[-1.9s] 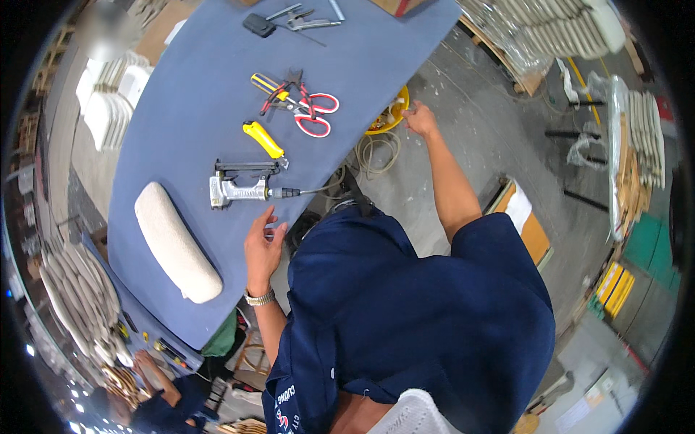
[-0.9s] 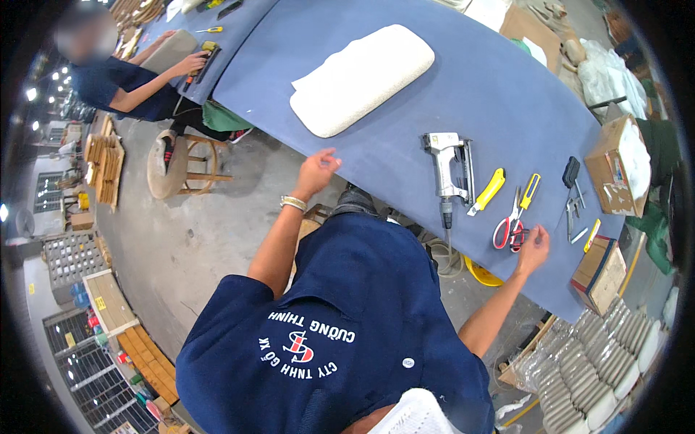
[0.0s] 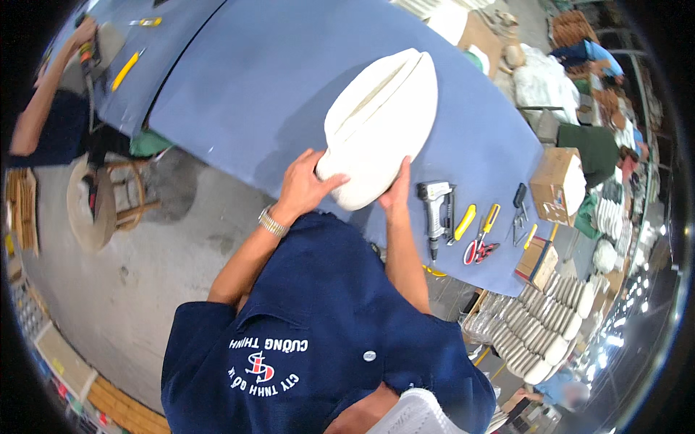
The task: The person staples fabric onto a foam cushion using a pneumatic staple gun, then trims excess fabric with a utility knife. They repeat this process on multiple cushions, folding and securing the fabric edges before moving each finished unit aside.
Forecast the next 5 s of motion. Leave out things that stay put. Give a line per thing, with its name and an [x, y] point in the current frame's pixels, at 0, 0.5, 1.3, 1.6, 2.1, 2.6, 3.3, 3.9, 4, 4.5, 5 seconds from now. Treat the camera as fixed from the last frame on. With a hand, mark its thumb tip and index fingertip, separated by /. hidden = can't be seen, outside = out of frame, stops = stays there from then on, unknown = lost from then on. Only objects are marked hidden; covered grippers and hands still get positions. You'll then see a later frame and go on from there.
cream fabric-covered cushion: [380, 128] [385, 133] [382, 128] [385, 133] [394, 141] [380, 135] [417, 134] [448, 155] [451, 155] [439, 150] [390, 163]
left hand: [348, 178]/[329, 156] [360, 208]/[361, 167] [379, 100]/[380, 89] [399, 86]/[397, 74] [407, 102]/[405, 87] [384, 40]/[380, 36] [380, 158]/[370, 144] [403, 203]/[419, 159] [408, 201]/[427, 156] [402, 191]/[419, 153] [330, 209]/[340, 164]
right hand: [408, 154]/[387, 147] [407, 169]/[386, 161] [377, 156]/[402, 133] unknown

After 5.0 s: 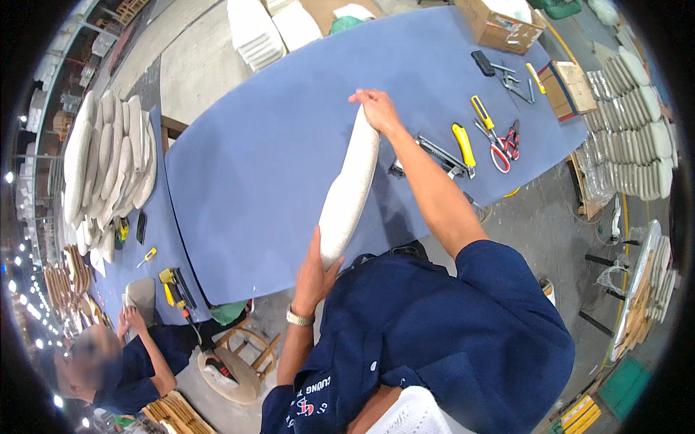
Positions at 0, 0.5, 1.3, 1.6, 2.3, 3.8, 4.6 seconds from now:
cream fabric-covered cushion: [351, 184] [357, 154] [363, 130] [351, 175] [347, 197] [381, 238] [517, 333]
left hand: [341, 260]/[316, 227] [362, 179]/[331, 159] [371, 139]/[346, 110] [348, 242]/[316, 223] [326, 262]/[300, 251] [258, 203]/[274, 190] [507, 274]/[503, 264]
right hand: [356, 91]/[351, 103] [360, 89]/[347, 110] [364, 94]/[352, 110] [367, 87]/[357, 104] [389, 72]/[388, 85] [450, 275]/[450, 255] [499, 358]/[496, 353]

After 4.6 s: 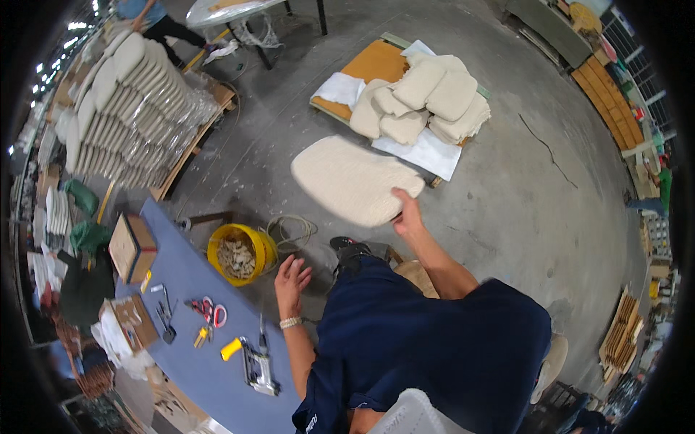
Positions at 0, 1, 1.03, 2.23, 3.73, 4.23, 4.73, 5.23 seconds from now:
left hand: [296, 263]/[295, 258] [312, 317]/[313, 321] [314, 312]/[314, 316] [402, 430]/outside outside outside outside outside
right hand: [393, 190]/[393, 184] [354, 205]/[354, 210] [358, 196]/[358, 201] outside [300, 410]/[292, 417] outside outside outside

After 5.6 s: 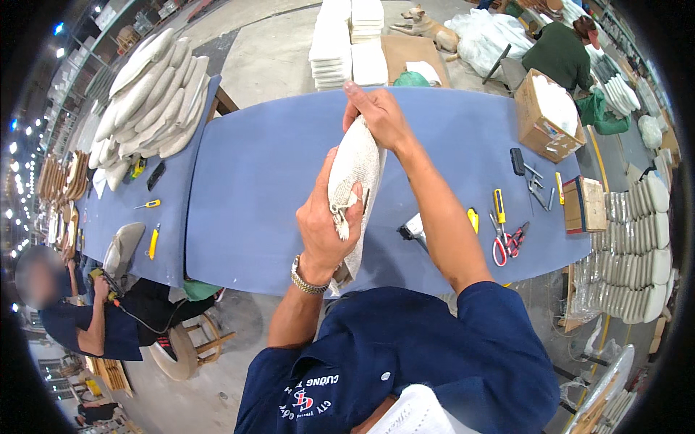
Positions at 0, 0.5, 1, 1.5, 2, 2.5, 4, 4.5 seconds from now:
cream cushion with frayed fabric cover: [354, 190] [307, 208] [323, 191] [341, 215] [338, 248] [343, 262] [348, 208] [345, 209]
left hand: [355, 188]/[331, 151] [304, 189]/[277, 159] [331, 226]/[297, 205] [309, 269]/[302, 255] [311, 271]/[307, 275] [356, 205]/[350, 199] [339, 171]/[347, 163] [346, 147]/[365, 155]
right hand: [347, 84]/[347, 128] [292, 133]/[285, 140] [313, 110]/[306, 121] [370, 91]/[358, 102] [369, 169]/[366, 163] [365, 174]/[368, 173] [367, 159]/[366, 167] [367, 158]/[367, 167]

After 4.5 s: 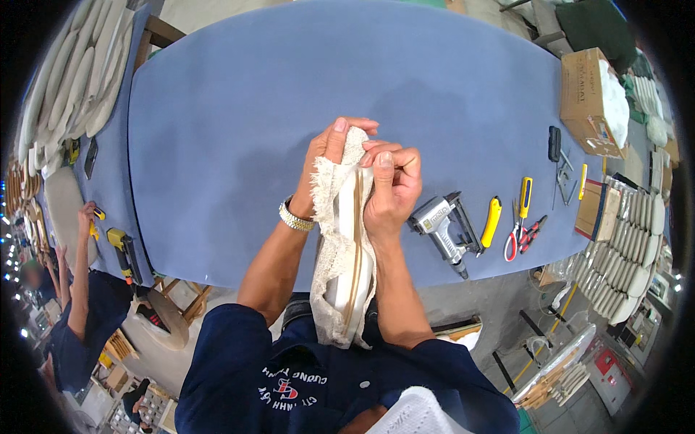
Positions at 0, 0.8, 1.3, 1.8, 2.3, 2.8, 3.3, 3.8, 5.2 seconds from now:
cream cushion with frayed fabric cover: [344, 239] [367, 247] [367, 244] [363, 243] [363, 241] [364, 233] [358, 246] [370, 237] [310, 311]
silver pneumatic staple gun: [445, 229] [444, 217] [453, 194] [436, 184] [440, 189] [434, 172] [392, 164] [418, 156] [432, 225]
left hand: [343, 118]/[372, 125] [391, 158]/[388, 111] [387, 165]/[387, 109] [384, 167]/[389, 107] [386, 169]/[390, 105] [379, 164]/[388, 104] [379, 94]/[373, 108] [402, 103]/[387, 128] [283, 319]/[192, 234]
right hand: [384, 152]/[381, 164] [433, 235]/[453, 202] [445, 200]/[434, 149] [441, 205]/[412, 140] [446, 213]/[410, 142] [429, 195]/[397, 136] [405, 176]/[378, 139] [426, 182]/[391, 125] [477, 149]/[475, 103]

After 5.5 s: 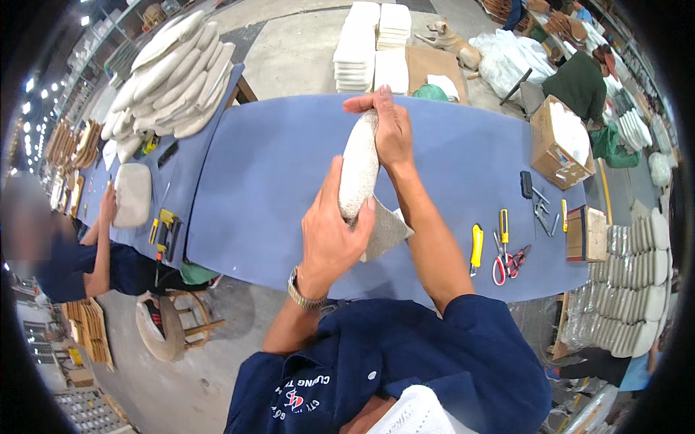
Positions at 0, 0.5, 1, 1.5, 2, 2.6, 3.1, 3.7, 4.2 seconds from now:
cream cushion with frayed fabric cover: [362, 182] [326, 192] [270, 241] [290, 256] [318, 239] [305, 243] [328, 210] [356, 207] [343, 187]
left hand: [367, 195]/[337, 158] [327, 183]/[301, 148] [232, 280]/[200, 251] [234, 327]/[239, 320] [296, 271]/[298, 260] [267, 202]/[280, 182] [306, 143]/[317, 142] [382, 122]/[383, 136] [361, 125]/[371, 135]
right hand: [380, 88]/[347, 104] [291, 101]/[316, 132] [317, 167]/[318, 190] [325, 182]/[318, 182] [335, 137]/[319, 151] [304, 237]/[312, 171] [338, 139]/[344, 135] [371, 139]/[378, 141] [357, 136]/[365, 148]

